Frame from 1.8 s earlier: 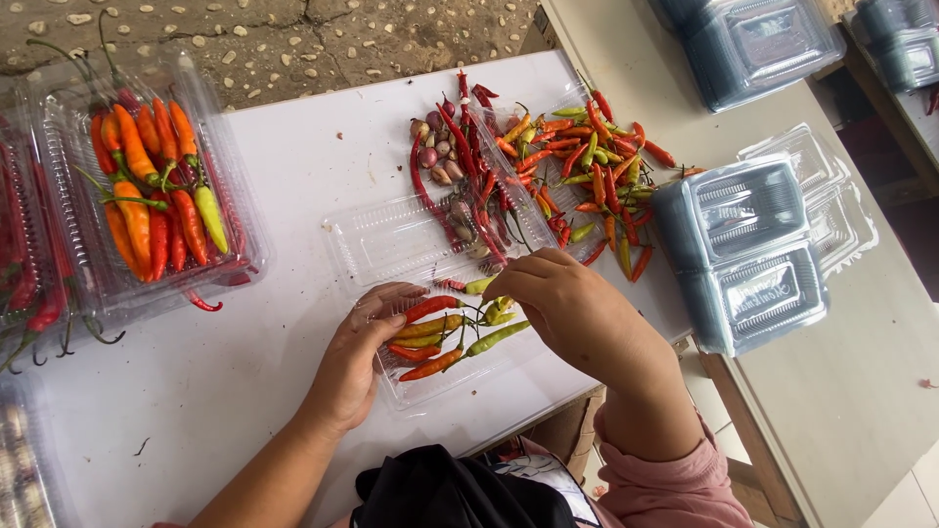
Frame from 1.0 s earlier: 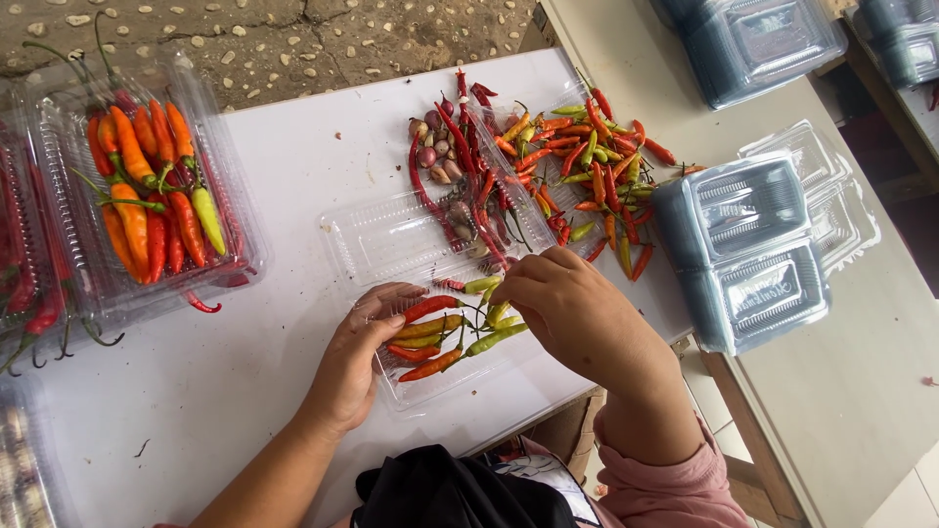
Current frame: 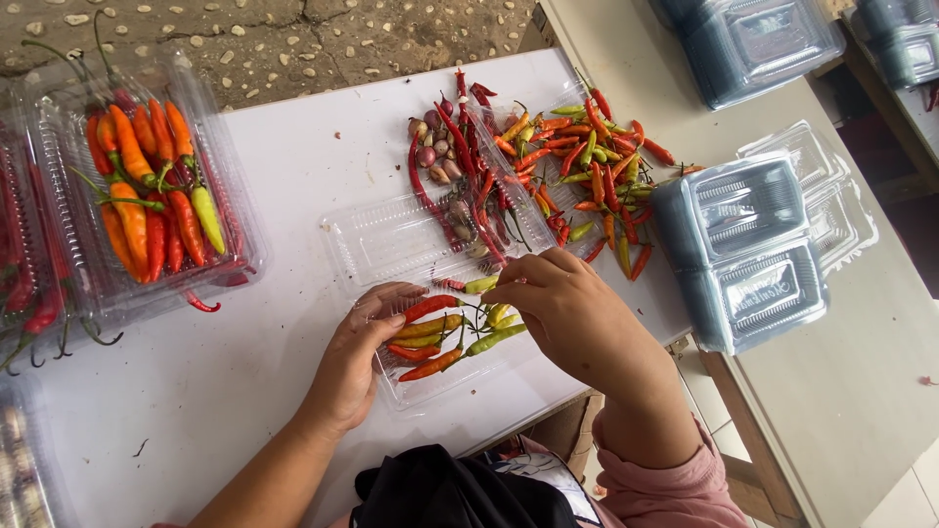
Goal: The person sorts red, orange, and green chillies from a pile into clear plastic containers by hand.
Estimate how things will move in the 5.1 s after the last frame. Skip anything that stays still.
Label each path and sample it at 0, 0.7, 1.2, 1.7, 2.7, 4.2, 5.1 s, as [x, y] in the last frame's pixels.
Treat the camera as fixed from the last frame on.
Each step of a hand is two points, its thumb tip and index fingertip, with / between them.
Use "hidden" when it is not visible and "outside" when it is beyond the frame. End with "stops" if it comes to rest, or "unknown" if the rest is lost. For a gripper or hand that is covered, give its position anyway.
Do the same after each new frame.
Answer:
clear clamshell container with mixed chillies: [433, 301] [431, 299] [432, 299] [431, 296] [429, 289] [419, 288] [420, 291]
pale green chilli: [497, 311] hidden hidden [490, 283] stops
left hand: [399, 314]/[412, 285] [392, 311]/[406, 282] [394, 311]/[408, 281] [392, 309]/[409, 286] [391, 309]/[410, 288] stops
right hand: [516, 306]/[488, 302] [439, 358]/[443, 349] [454, 344]/[441, 345] [514, 277]/[488, 277] [545, 214]/[548, 200] [485, 311]/[489, 304] [493, 296]/[495, 276]

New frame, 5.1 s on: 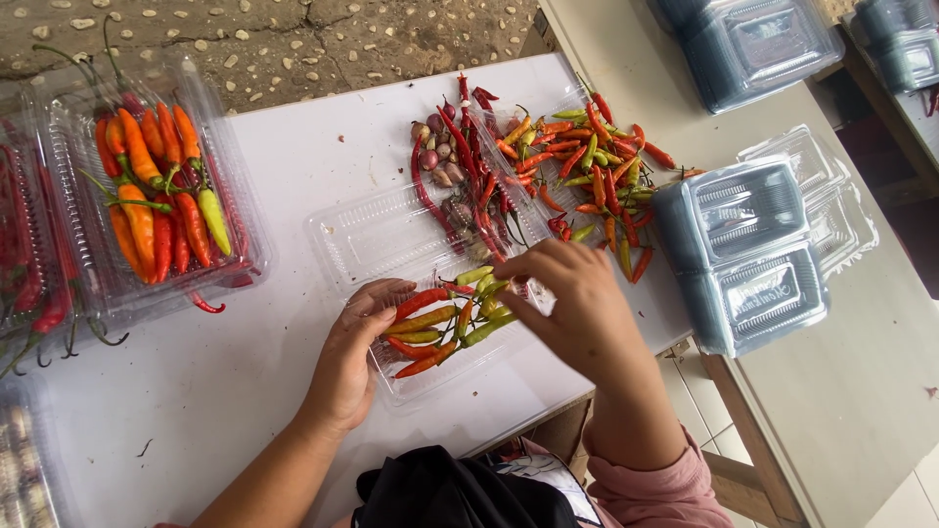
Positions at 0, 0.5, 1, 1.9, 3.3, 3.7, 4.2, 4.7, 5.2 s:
short red chilli: hidden hidden hidden [553, 220] hidden hidden [465, 291] [468, 295] [465, 309]
right hand: [495, 298]/[497, 279] [615, 240]/[618, 233] [587, 215]/[572, 213] [560, 229]/[580, 240] [504, 314]/[499, 314] [485, 287]/[487, 285] [493, 299]/[490, 287] [469, 301]/[472, 292] [494, 272]/[484, 264]

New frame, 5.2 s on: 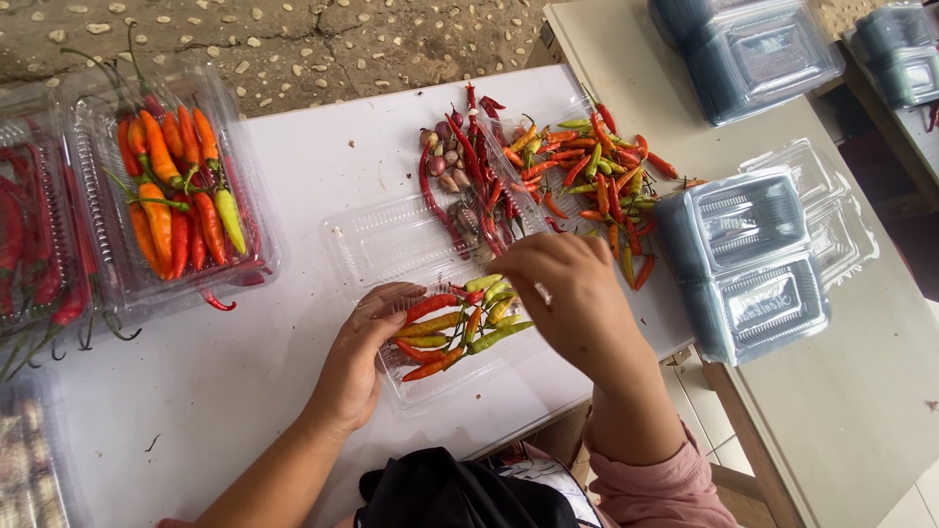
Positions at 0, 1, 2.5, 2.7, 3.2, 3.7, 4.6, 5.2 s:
clear clamshell container with mixed chillies: [434, 299] [422, 335] [304, 176] [153, 124] [104, 166] [94, 183] [90, 194] [90, 194]
empty clear clamshell container: hidden hidden hidden hidden hidden hidden [822, 303] [790, 255]
short red chilli: [474, 296] [474, 296] [295, 226] [108, 165] [52, 206] [44, 232] stops
left hand: [398, 310]/[413, 286] [341, 383]/[384, 345] [178, 391]/[86, 260] outside outside outside [562, 295]/[577, 243] [726, 286]/[709, 286]
right hand: [501, 275]/[491, 267] [504, 301]/[478, 240] [425, 249]/[415, 137] [243, 201]/[254, 81] [152, 227]/[204, 102] [249, 248]/[270, 117] [612, 246]/[615, 215] [691, 272]/[713, 240]

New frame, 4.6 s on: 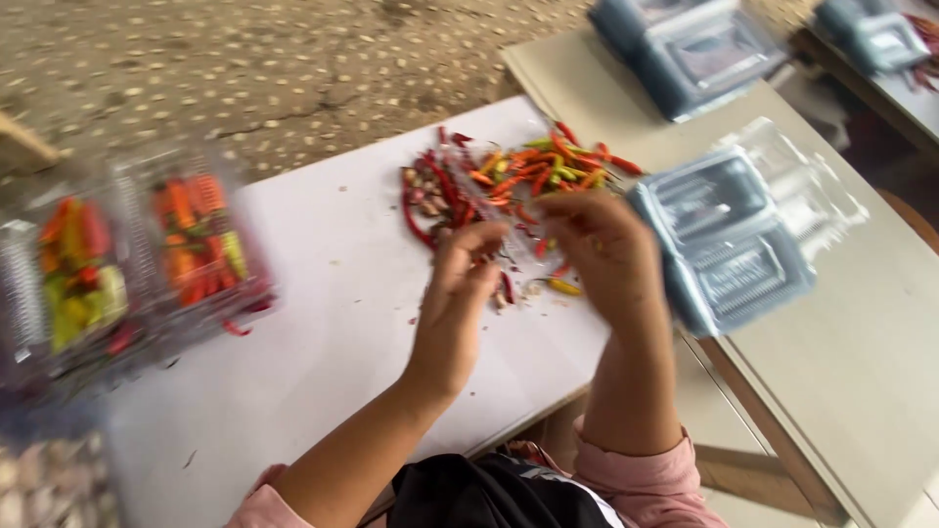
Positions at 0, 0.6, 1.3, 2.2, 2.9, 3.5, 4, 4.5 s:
empty clear clamshell container: [722, 238] [722, 211] [722, 205] [545, 191] [369, 196] [391, 239] [377, 236] [380, 232]
clear plastic tray of loose chillies: [516, 191] [516, 191] [516, 191] [516, 191] [516, 191] [516, 191] [516, 191] [487, 194]
left hand: [491, 265]/[500, 223] [671, 249]/[661, 253] [670, 251]/[666, 249] [394, 209]/[491, 206] [353, 301]/[350, 276] [319, 306]/[356, 272] [294, 300]/[335, 272] [309, 311]/[350, 280]
right hand: [543, 224]/[539, 198] [651, 247]/[664, 214] [665, 238]/[674, 211] [632, 241]/[637, 245] [509, 261]/[505, 239] [498, 279]/[497, 283] [534, 261]/[519, 244] [496, 263]/[489, 254]

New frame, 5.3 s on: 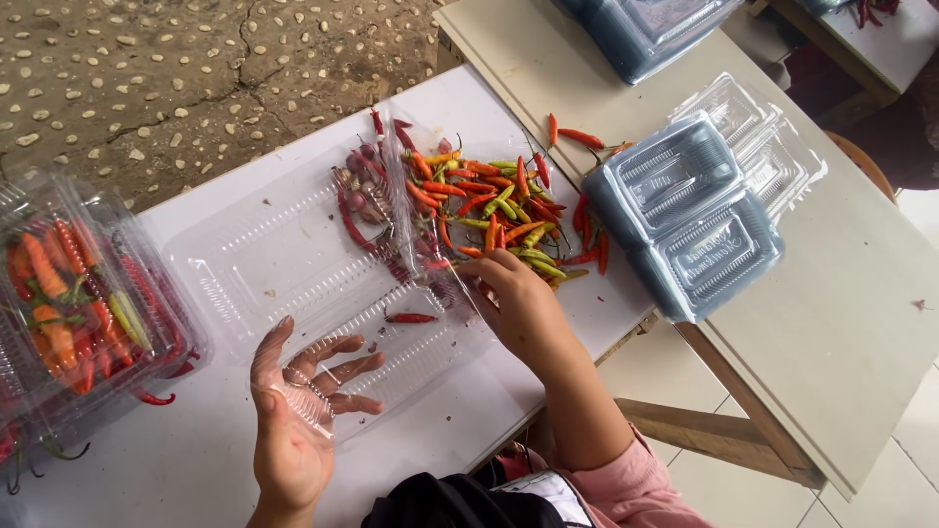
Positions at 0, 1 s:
empty clear clamshell container: [335, 293] [363, 300]
clear plastic tray of loose chillies: [455, 205] [438, 185]
left hand: [268, 394]/[289, 321] [315, 357]/[353, 322]
right hand: [468, 286]/[455, 275] [523, 230]/[520, 211]

